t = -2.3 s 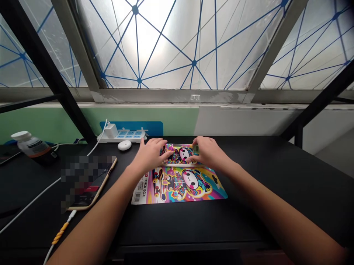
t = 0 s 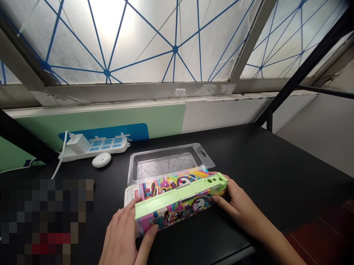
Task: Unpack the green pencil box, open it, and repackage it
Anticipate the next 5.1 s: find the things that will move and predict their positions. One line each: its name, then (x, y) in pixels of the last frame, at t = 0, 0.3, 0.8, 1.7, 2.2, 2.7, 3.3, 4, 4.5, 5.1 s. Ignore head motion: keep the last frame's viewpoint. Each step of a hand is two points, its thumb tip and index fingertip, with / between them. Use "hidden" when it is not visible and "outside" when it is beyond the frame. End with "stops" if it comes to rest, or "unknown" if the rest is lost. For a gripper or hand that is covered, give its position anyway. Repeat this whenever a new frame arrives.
green cartoon pencil box: (180, 202) (184, 200) (184, 199) (174, 205) (181, 208) (180, 198) (173, 153) (174, 160) (165, 159) (165, 162)
colorful printed backing card: (167, 183) (167, 183) (167, 183) (167, 183) (167, 183) (167, 183) (167, 183) (177, 206) (187, 208) (209, 159)
left hand: (147, 225)/(142, 204) (147, 219)/(145, 198) (148, 225)/(142, 195) (146, 226)/(139, 192) (148, 228)/(137, 196) unknown
right hand: (213, 194)/(210, 175) (212, 191)/(208, 185) (214, 190)/(210, 174) (179, 185)/(178, 184) (224, 246)/(212, 208) (222, 197)/(214, 179) (200, 163)/(199, 141) (174, 234)/(160, 201) (178, 191)/(184, 188) (198, 148)/(200, 151)

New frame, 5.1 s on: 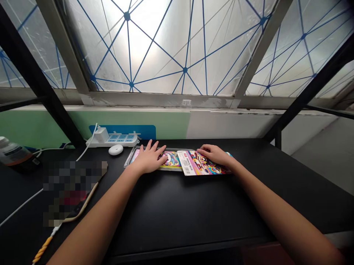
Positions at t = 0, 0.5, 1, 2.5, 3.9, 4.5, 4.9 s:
green cartoon pencil box: (166, 158) (169, 162) hidden hidden (166, 170) (168, 167) (171, 161)
clear plastic blister tray: (165, 159) (168, 163) hidden hidden (168, 171) (170, 167) (173, 159)
colorful printed backing card: (207, 163) (219, 165) (229, 162) (186, 166) (173, 182) (173, 170) (177, 148)
left hand: (168, 156)/(165, 146) (175, 161)/(173, 150) unknown
right hand: (197, 150)/(199, 155) (204, 154)/(209, 158) (209, 151)/(214, 153) (157, 161)/(159, 155) (182, 178)/(186, 175) (180, 176)/(181, 157) (179, 172)/(185, 154)

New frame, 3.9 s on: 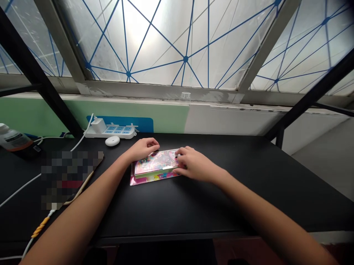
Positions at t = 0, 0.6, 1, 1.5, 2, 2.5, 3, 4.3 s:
green cartoon pencil box: (159, 163) (162, 161) (164, 155) hidden hidden hidden hidden hidden
clear plastic blister tray: (161, 165) (164, 162) (166, 154) hidden hidden hidden hidden hidden
colorful printed backing card: (161, 176) (164, 173) (172, 144) (176, 153) (171, 151) (176, 151) (182, 152) (199, 154)
left hand: (160, 147)/(159, 149) (159, 141)/(156, 146) (165, 144)/(154, 142) (169, 149)/(160, 147) (169, 155)/(165, 142) (167, 152)/(164, 141) (166, 149)/(162, 138) unknown
right hand: (174, 172)/(179, 170) (172, 170)/(176, 152) (172, 166)/(179, 149) (175, 162)/(171, 158) (173, 169)/(167, 152) (182, 163)/(179, 155) (172, 165)/(168, 148) (178, 162)/(174, 148)

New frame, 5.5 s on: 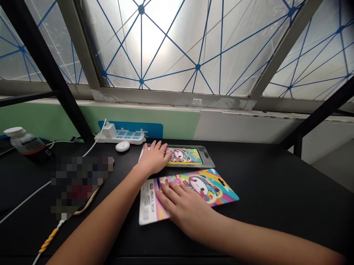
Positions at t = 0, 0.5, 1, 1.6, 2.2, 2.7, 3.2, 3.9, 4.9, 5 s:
green cartoon pencil box: (174, 156) (176, 156) (177, 157) (178, 157) (183, 167) (179, 186) (187, 189) (189, 189) (174, 183) (176, 182)
colorful printed backing card: (187, 194) (180, 183) (176, 169) stops
left hand: (171, 153)/(166, 144) (172, 154)/(168, 145) (173, 153)/(168, 145) (174, 152)/(170, 143) (161, 171)/(166, 161) (154, 202)/(153, 172) (151, 203)/(147, 166) (153, 188)/(152, 187) (150, 190)/(150, 166) (143, 184)/(151, 170)
right hand: (165, 211)/(157, 192) (159, 189)/(157, 188) (184, 156)/(185, 151) (184, 164)/(187, 151) (210, 173)/(201, 157) (206, 202)/(200, 179) (217, 166)/(215, 164) (215, 183)/(213, 175) (190, 178)/(188, 175) (196, 193)/(192, 187)

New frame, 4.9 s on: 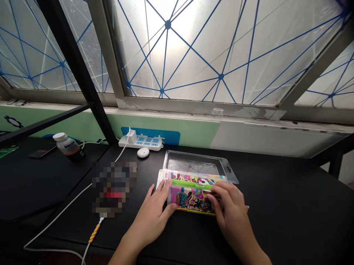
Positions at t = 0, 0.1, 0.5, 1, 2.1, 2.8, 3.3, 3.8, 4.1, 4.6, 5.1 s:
green cartoon pencil box: (197, 199) (199, 198) (203, 206) (203, 201) (198, 165) (186, 164) (180, 177) (178, 177) (179, 177) (179, 176) (197, 179)
clear plastic blister tray: (199, 164) (199, 164) (199, 164) (199, 164) (199, 164) (186, 165) (181, 178) (179, 177) (179, 178) (180, 177) (196, 181)
colorful printed backing card: (194, 179) (194, 179) (194, 179) (194, 179) (198, 192) (205, 212) (235, 193) (237, 193) (247, 194) (257, 192) (240, 192)
left hand: (174, 202)/(172, 178) (168, 197)/(173, 182) (172, 202)/(171, 181) (176, 206)/(166, 178) (194, 175)/(192, 161) (186, 168)/(181, 156) (183, 168)/(180, 172) (184, 172)/(179, 163) (184, 173)/(180, 163) (184, 172)/(180, 163) (204, 180)/(202, 172)
right hand: (213, 196)/(210, 192) (220, 213)/(216, 207) (243, 234)/(239, 205) (234, 222)/(236, 201) (202, 212)/(195, 189) (212, 193)/(218, 193) (229, 176)/(237, 184) (228, 175)/(231, 180) (236, 175)/(240, 179) (244, 175)/(248, 177) (231, 174)/(234, 179)

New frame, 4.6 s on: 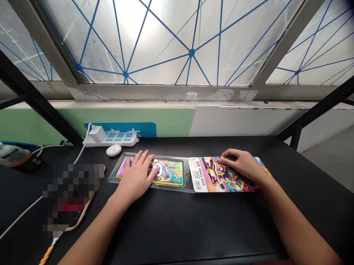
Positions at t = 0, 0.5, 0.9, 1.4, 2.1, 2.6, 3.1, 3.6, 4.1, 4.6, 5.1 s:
green cartoon pencil box: (152, 171) (168, 173) (170, 174) (142, 172) (159, 163) (170, 157) (172, 176) (182, 168) hidden hidden hidden
clear plastic blister tray: (153, 172) (168, 174) (170, 174) (134, 176) hidden hidden (173, 180) (183, 168) hidden hidden hidden
colorful printed backing card: (229, 174) (214, 177) (218, 177) (190, 176) (177, 173) (176, 173) (173, 193) (186, 155) (177, 166) stops
left hand: (157, 167)/(154, 157) (174, 173)/(175, 164) (134, 149)/(140, 146) (123, 146)/(138, 147) (144, 162)/(144, 148) (113, 147)/(139, 147) (150, 187)/(154, 165) (162, 185)/(167, 157) (165, 180)/(166, 172) (151, 161)/(150, 149) (139, 158)/(139, 153)
right hand: (217, 160)/(222, 161) (205, 161)/(209, 165) (210, 165)/(212, 164) (180, 170)/(181, 154) (208, 169)/(207, 165) (209, 174)/(211, 169) (208, 188)/(198, 170) (208, 166)/(210, 152) (212, 178)/(204, 171) (183, 186)/(181, 161) (168, 187)/(166, 160)

